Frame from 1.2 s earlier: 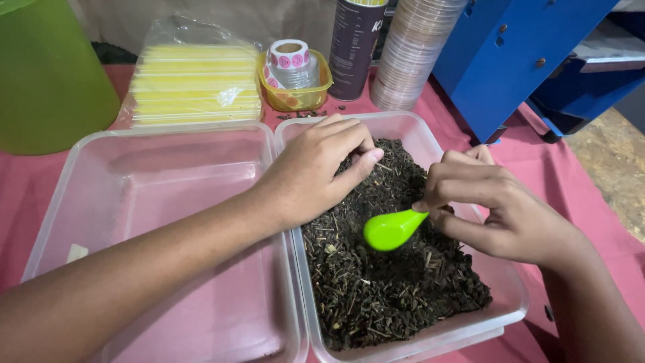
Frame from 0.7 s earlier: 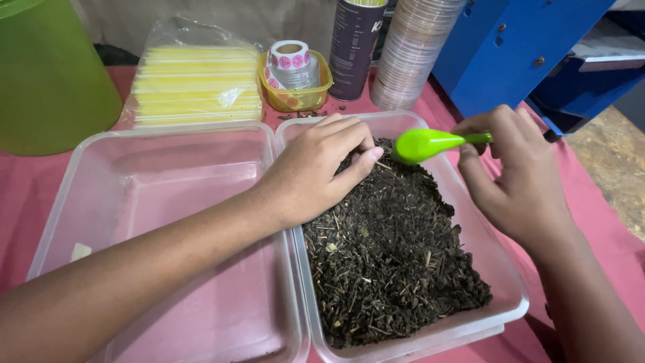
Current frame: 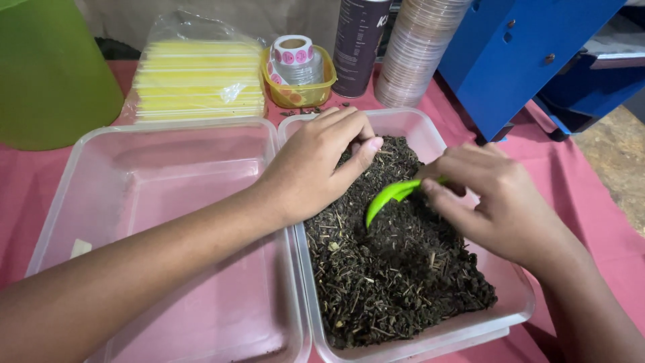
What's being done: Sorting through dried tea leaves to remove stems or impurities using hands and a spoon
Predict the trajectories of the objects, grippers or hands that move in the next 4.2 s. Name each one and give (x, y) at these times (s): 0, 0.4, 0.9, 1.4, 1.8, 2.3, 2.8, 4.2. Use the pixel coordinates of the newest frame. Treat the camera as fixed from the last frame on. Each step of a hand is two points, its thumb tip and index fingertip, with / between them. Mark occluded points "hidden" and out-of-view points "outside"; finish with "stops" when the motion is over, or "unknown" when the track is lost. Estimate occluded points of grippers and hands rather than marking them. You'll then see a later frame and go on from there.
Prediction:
green plastic spoon: (389, 195) (420, 144) (363, 137) (372, 165) (396, 125) (375, 152) (384, 165) (405, 253)
left hand: (381, 143)/(362, 152) (369, 132)/(359, 135) (324, 96)/(322, 108) (322, 93)/(319, 112) (324, 94)/(320, 113) (327, 97)/(325, 113) (329, 97)/(326, 114) (341, 106)/(336, 119)
right hand: (427, 183)/(423, 183) (454, 150)/(445, 136) (411, 160)/(384, 134) (419, 165)/(380, 159) (439, 147)/(413, 120) (416, 163)/(408, 172) (427, 163)/(398, 162) (428, 233)/(420, 224)

